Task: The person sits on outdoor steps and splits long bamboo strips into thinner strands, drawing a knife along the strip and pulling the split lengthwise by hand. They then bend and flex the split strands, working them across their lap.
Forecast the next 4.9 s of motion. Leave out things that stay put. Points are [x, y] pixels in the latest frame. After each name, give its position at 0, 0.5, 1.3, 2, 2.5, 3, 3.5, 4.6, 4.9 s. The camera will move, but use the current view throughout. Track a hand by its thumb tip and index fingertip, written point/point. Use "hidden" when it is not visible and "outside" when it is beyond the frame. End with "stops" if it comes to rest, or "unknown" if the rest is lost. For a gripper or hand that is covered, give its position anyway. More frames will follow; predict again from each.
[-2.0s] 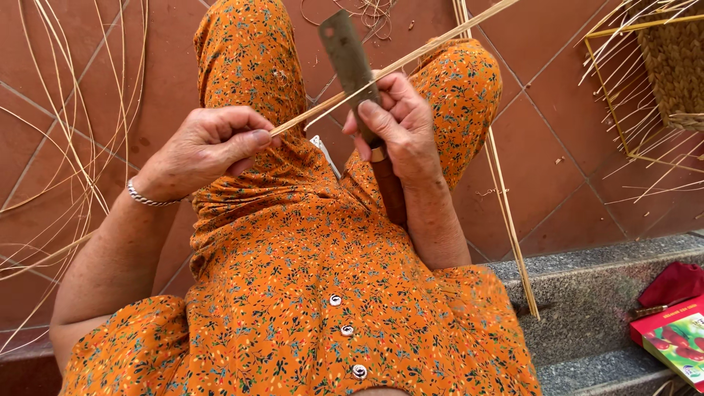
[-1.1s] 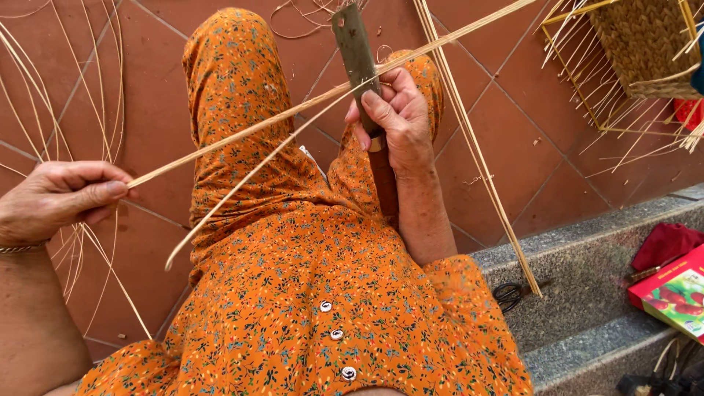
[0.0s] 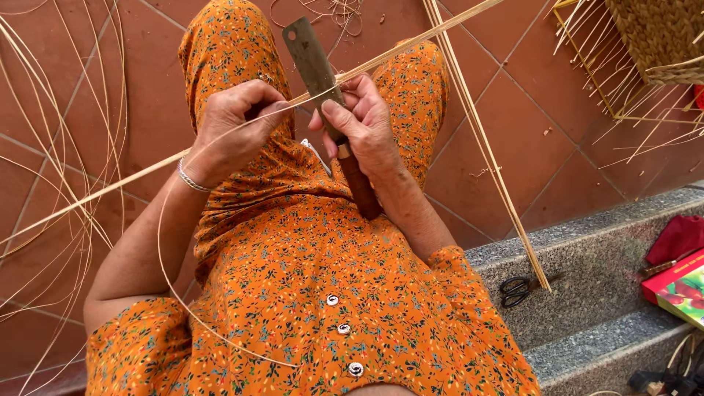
knife with wooden handle: [333, 119] [346, 112] [417, 94] [370, 109] [417, 103] [433, 100] [532, 111] [362, 105] [358, 116]
long flat bamboo strip: [280, 107] [274, 108] [301, 95] [276, 109] [261, 113] [263, 124] [211, 111] [227, 101] [212, 106]
thin bamboo strand: [161, 225] [114, 239] [78, 235] [149, 167] [151, 177] [158, 202] [127, 201] hidden hidden
left hand: [287, 107]/[282, 105] [251, 123]/[251, 125] [147, 138]/[153, 141] [260, 118]/[263, 118] [227, 126]/[235, 121] [248, 147]/[252, 144] [208, 142]/[210, 142] unknown
right hand: [326, 102]/[332, 88] [345, 92]/[349, 81] [419, 70]/[424, 60] [373, 91]/[378, 78] [422, 82]/[432, 65] [436, 78]/[448, 70] [550, 79]/[563, 50] [358, 75]/[340, 40] [353, 83]/[334, 59]

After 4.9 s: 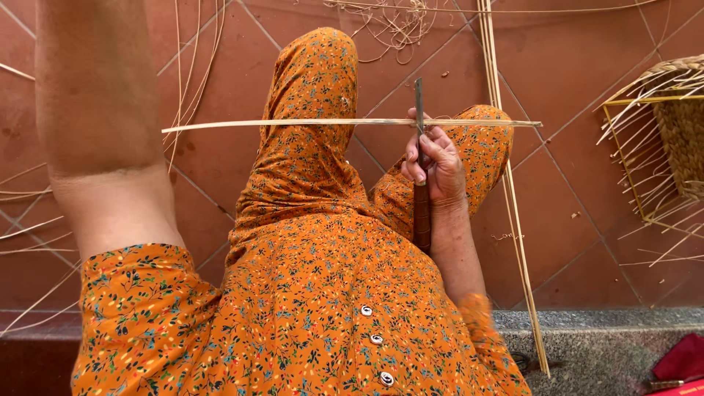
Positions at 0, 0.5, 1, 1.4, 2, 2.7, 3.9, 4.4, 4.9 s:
knife with wooden handle: [420, 163] [420, 164] [448, 155] [450, 157] [435, 167] [412, 179] [441, 174] [431, 164] [424, 172]
long flat bamboo strip: [297, 122] [311, 126] [334, 132] [296, 114] [315, 122] [288, 134] [260, 130] [245, 136] [249, 144]
right hand: [425, 135]/[412, 110] [427, 142]/[415, 117] [465, 132]/[446, 103] [466, 133]/[461, 100] [443, 148]/[450, 125] [414, 171]/[420, 144] [433, 162]/[446, 135] [456, 152]/[429, 122] [441, 174]/[418, 135]

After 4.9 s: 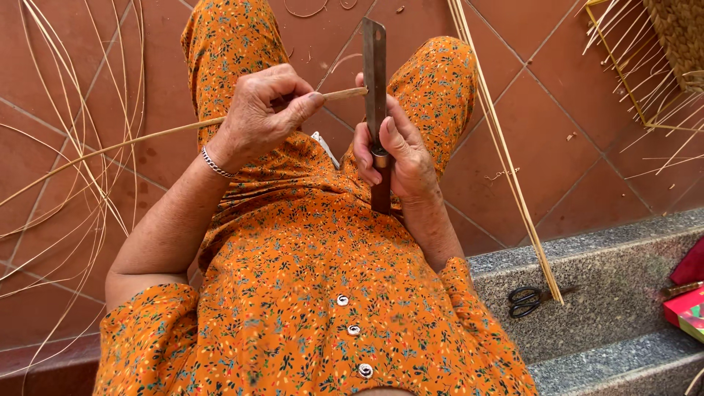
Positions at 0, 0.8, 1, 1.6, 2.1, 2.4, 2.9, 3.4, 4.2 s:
knife with wooden handle: [377, 119] [380, 131] [374, 138] [379, 140] stops
left hand: [318, 98]/[312, 98] [341, 106]/[336, 105] [343, 110]/[337, 109] [347, 115]/[336, 118] [349, 117]/[334, 118] [350, 118]/[335, 118] [352, 119]/[334, 118] [353, 123]/[335, 121] [354, 123]/[341, 123]
right hand: [394, 117]/[363, 77] [405, 130]/[359, 91] [398, 139]/[353, 102] [403, 146]/[355, 110] [405, 143]/[355, 111] [405, 147]/[357, 112] [402, 145]/[355, 113] [397, 150]/[358, 118] [405, 152]/[359, 117]

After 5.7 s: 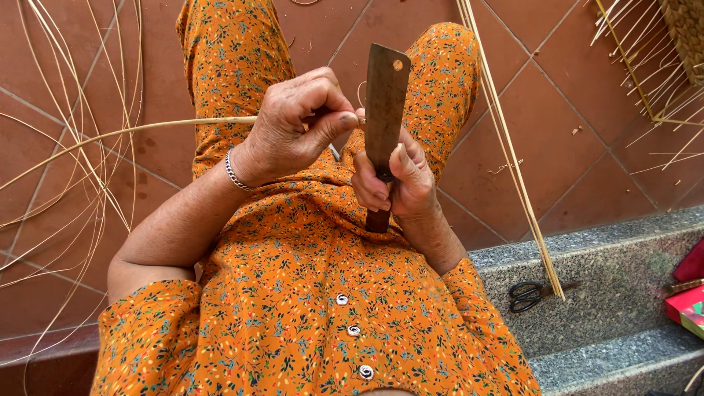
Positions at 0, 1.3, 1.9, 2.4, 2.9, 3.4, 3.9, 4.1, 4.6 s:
left hand: [359, 120]/[341, 116] [353, 117]/[342, 118] [357, 123]/[343, 124] [357, 124]/[343, 126] [352, 120]/[342, 124] [352, 123]/[341, 127] [351, 128]/[336, 130] [353, 124]/[342, 126] [348, 120]/[331, 123]
right hand: [406, 150]/[364, 113] [412, 143]/[356, 107] [409, 150]/[360, 114] [407, 152]/[360, 119] [404, 145]/[358, 113] [407, 138]/[356, 119] [401, 135]/[355, 125] stops

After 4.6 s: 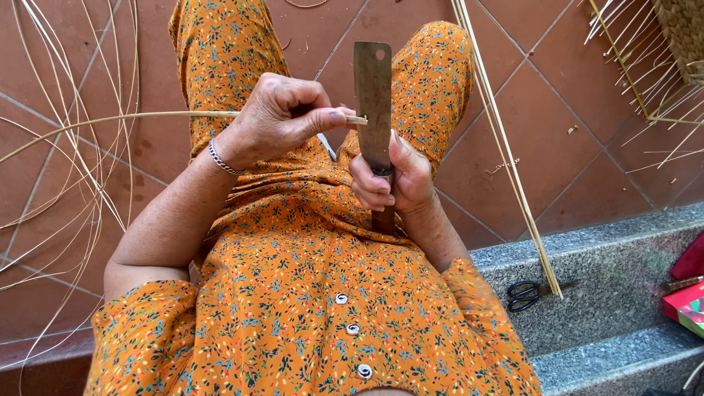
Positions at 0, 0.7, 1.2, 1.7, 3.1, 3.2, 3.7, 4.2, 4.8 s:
knife with wooden handle: [375, 137] [368, 134] [365, 131] [380, 126] [372, 127] [379, 113] [401, 105] [488, 115] [467, 145]
long flat bamboo strip: [171, 113] [173, 112] [171, 113] [176, 121] [181, 151] [182, 163] [186, 172] [213, 104] [255, 107]
left hand: [345, 117]/[328, 121] [346, 119]/[323, 123] [347, 118]/[328, 123] [346, 118]/[333, 120] [349, 136]/[342, 132] [328, 139]/[321, 139] [316, 122]/[316, 103] [309, 101]/[309, 95] [344, 102]/[345, 100]
right hand: [403, 132]/[350, 122] [393, 127]/[347, 119] [389, 124]/[351, 117] [404, 126]/[347, 115] [399, 105]/[362, 123] [406, 98]/[360, 101] [433, 92]/[378, 86] [486, 92]/[519, 88] [478, 115]/[512, 133]

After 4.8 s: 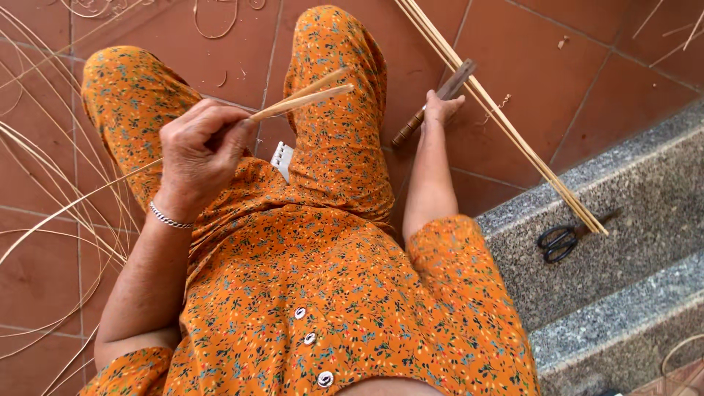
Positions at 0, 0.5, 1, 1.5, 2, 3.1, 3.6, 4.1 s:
knife with wooden handle: [435, 102] [401, 99] stops
long flat bamboo strip: [154, 163] [111, 177] [49, 252] [120, 256] [180, 232] [161, 198] [195, 181] [199, 155]
left hand: [248, 121]/[247, 119] [232, 148]/[225, 148] [198, 304]/[175, 298] [185, 248]/[166, 234] [185, 236]/[178, 225] [185, 190]/[176, 193] [200, 181]/[194, 178] [191, 160]/[187, 157]
right hand: [430, 67]/[477, 71] [317, 115]/[287, 116] [211, 320]/[192, 308] [244, 227]/[232, 242] [245, 26]/[242, 70] [193, 203]/[169, 190] [228, 112]/[221, 136] [250, 49]/[241, 74]

